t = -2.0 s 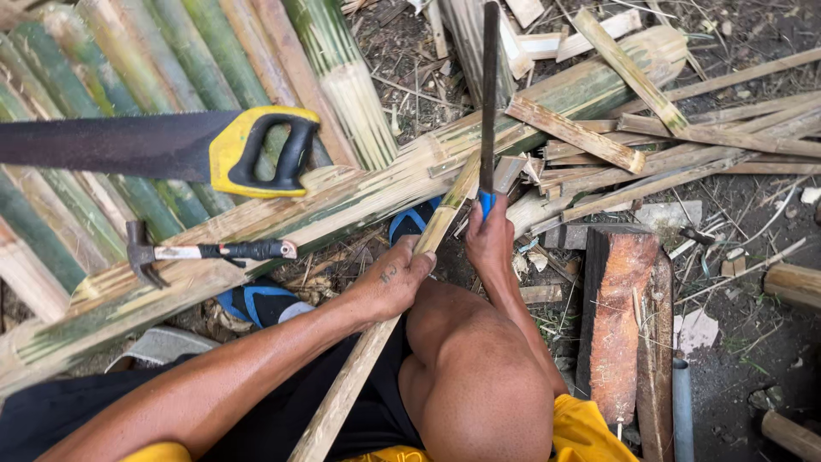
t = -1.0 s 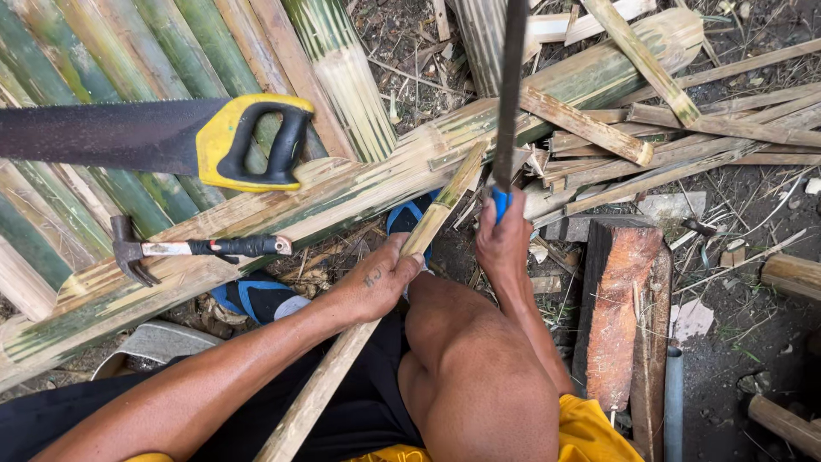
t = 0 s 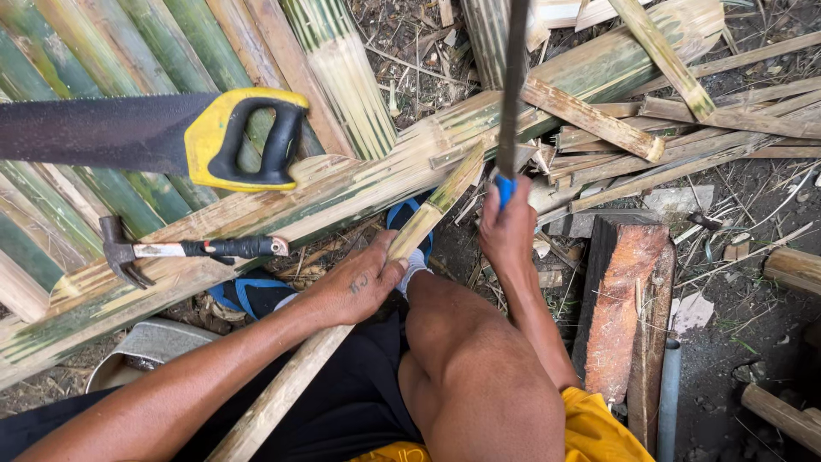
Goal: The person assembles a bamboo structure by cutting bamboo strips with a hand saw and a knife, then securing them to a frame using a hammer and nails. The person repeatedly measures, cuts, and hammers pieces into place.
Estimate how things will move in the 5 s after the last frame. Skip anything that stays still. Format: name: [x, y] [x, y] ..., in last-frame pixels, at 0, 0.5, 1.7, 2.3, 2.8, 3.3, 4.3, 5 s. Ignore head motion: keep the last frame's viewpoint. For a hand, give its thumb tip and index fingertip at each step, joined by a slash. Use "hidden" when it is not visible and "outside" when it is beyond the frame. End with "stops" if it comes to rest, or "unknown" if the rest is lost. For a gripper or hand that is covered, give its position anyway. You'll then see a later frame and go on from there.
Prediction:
machete with blue handle: [511, 105] [475, 111] [495, 118] [481, 130] [583, 100] [549, 47] hidden hidden
thin pale bamboo strip with tapered end: [353, 305] [365, 303] [399, 309] [276, 221] [113, 122] [34, 30] outside outside
claw hammer: [182, 248] [182, 248] [182, 248] [182, 248] [182, 248] [182, 248] [182, 248] [168, 189]
left hand: [401, 260]/[388, 229] [407, 252]/[407, 239] [433, 264]/[433, 270] [359, 214]/[349, 186] [149, 106]/[138, 66] [78, 22]/outside [46, 407]/[51, 400] [217, 388]/[225, 381]
right hand: [493, 187]/[500, 185] [479, 198]/[486, 185] [480, 194]/[490, 184] [490, 191]/[501, 199] [571, 126]/[593, 130] [537, 99]/[554, 84] [190, 247]/[174, 224] [286, 208]/[287, 185]

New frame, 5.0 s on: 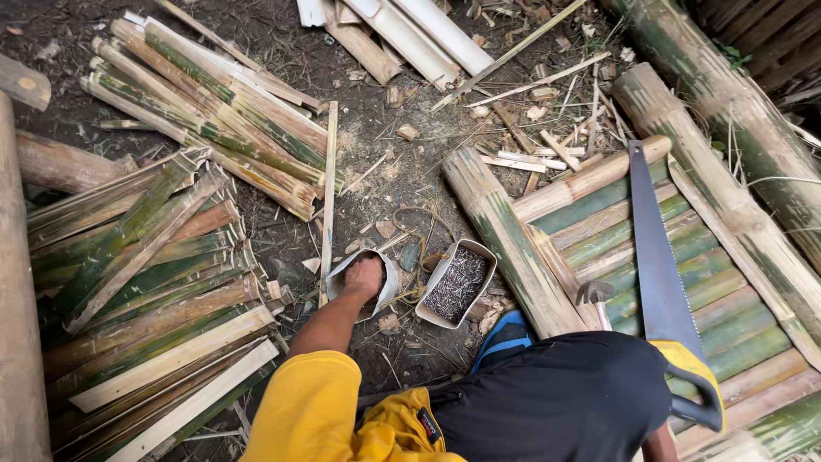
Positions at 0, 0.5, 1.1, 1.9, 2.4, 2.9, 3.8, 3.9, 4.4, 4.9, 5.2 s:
thin pale bamboo strip with tapered end: [741, 259] [741, 259] [723, 259] [705, 256] [700, 255] [700, 259] [703, 261] [705, 265] [704, 263] [707, 264] [718, 254]
claw hammer: [600, 314] [708, 433] outside [779, 458] [771, 452] [766, 447] outside outside outside outside outside
left hand: [376, 268]/[377, 270] [496, 255]/[503, 257] [818, 376]/outside [796, 372]/[814, 376] [786, 369]/[808, 374] [787, 355]/[816, 362] [784, 353]/[812, 358] [785, 354]/[814, 358] [787, 354]/[812, 358] [797, 353]/[820, 356] [810, 333]/outside
right hand: [602, 422]/[610, 416] [691, 437]/[692, 443] outside outside outside outside outside outside [812, 457]/outside outside outside

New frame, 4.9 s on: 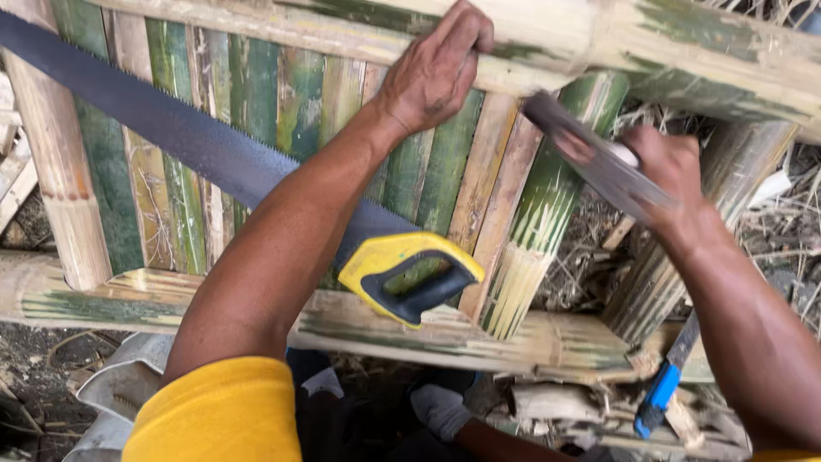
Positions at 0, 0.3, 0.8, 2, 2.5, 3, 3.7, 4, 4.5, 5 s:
thin pale bamboo strip with tapered end: [314, 33] [293, 19] outside outside outside outside outside outside [365, 11] outside
claw hammer: [622, 157] [619, 159] [345, 253] [264, 177] [248, 109] [134, 102] [114, 135] [143, 145] [194, 140] [253, 114]
left hand: [466, 56]/[478, 39] [422, 47]/[430, 27] [119, 441]/[127, 439] [58, 411]/[51, 411] [22, 17]/outside unknown
right hand: [614, 130]/[617, 129] [618, 171]/[629, 182] [366, 279]/[369, 252] [282, 209]/[292, 185] [262, 141]/[266, 111] [135, 142]/[165, 104] [116, 159]/[111, 126] [149, 166]/[143, 146] [188, 146]/[180, 117] [263, 138]/[279, 113]

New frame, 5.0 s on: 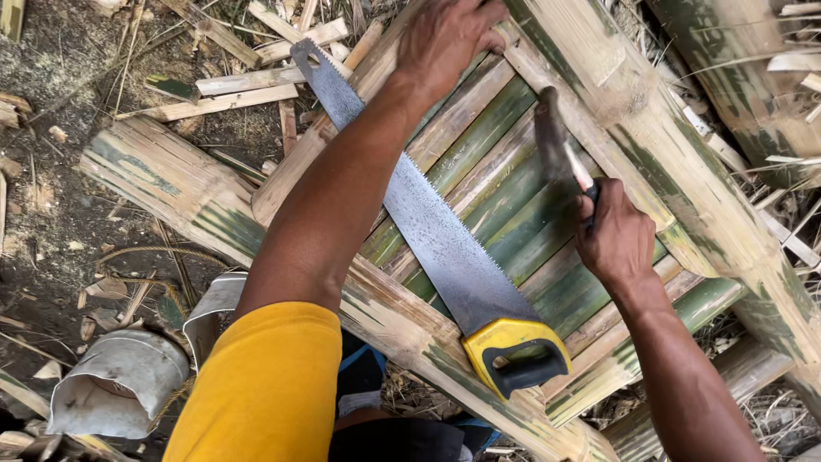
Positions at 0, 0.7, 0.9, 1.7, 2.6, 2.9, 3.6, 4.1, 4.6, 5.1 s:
claw hammer: [580, 173] [542, 166] [550, 129] [579, 188] [585, 152] [564, 122] [559, 110] [569, 239] [531, 266] [531, 271]
left hand: [494, 47]/[497, 26] [480, 37]/[492, 20] [485, 44]/[489, 23] [470, 42]/[496, 24] [462, 26]/[498, 14] [457, 30]/[497, 17] unknown
right hand: [580, 190]/[598, 184] [549, 181]/[567, 165] [547, 154]/[568, 147] [569, 157]/[587, 146] [574, 113]/[588, 119] [568, 130]/[577, 130] [563, 136]/[570, 145] [564, 255]/[564, 267] [527, 282]/[533, 282] [524, 284]/[528, 289]

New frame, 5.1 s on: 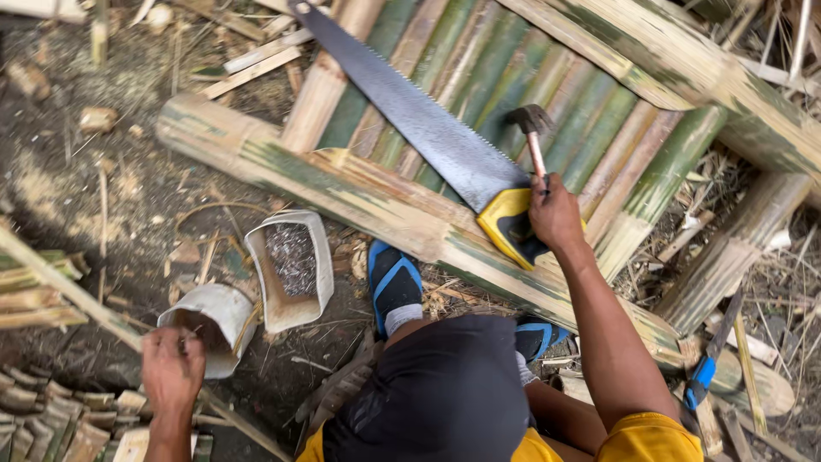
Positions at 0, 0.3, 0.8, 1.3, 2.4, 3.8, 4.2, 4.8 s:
thin pale bamboo strip with tapered end: [584, 45] [584, 45] hidden hidden [556, 56] [554, 39] [554, 31] [552, 25]
claw hammer: [539, 167] [536, 162] [584, 131] [618, 78] [597, 93] [641, 61] [626, 73] [610, 83]
left hand: [189, 340]/[184, 334] [322, 151]/[332, 138] unknown
right hand: [535, 179]/[542, 187] [529, 181]/[536, 187] [576, 159]/[564, 170] [609, 108]/[606, 102] [600, 120]/[598, 120] [626, 90]/[629, 90] [613, 98]/[619, 98] [601, 95]/[605, 99]

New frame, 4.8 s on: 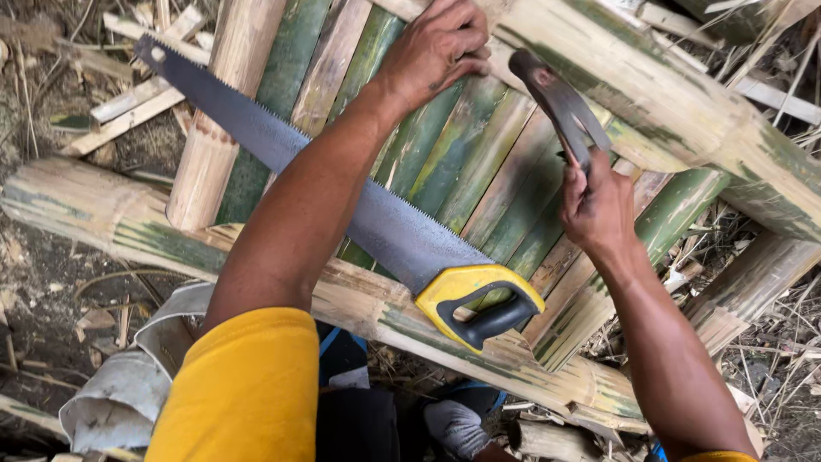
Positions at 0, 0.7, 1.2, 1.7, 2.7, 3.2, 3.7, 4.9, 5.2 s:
thin pale bamboo strip with tapered end: [507, 67] [490, 109] stops
claw hammer: [577, 157] [500, 222] [498, 230] stops
hand saw with yellow and black handle: [346, 199] [346, 199] [346, 199] [346, 199] [346, 199] [346, 199] [402, 207] [578, 201] [663, 179]
wide brown bamboo slat: hidden outside outside outside outside outside outside [210, 262] [236, 212]
left hand: [483, 74]/[476, 53] [310, 244]/[313, 228] [108, 453]/[112, 438] outside outside outside/[43, 445] [129, 406]/[94, 385] [241, 313]/[185, 278] [257, 270]/[200, 229]
right hand: [571, 154]/[578, 154] [455, 262]/[466, 244] [364, 351]/[369, 328] outside outside/[90, 436] [360, 352]/[369, 326] [437, 347]/[449, 324] [595, 351]/[616, 355] [630, 325]/[659, 329]

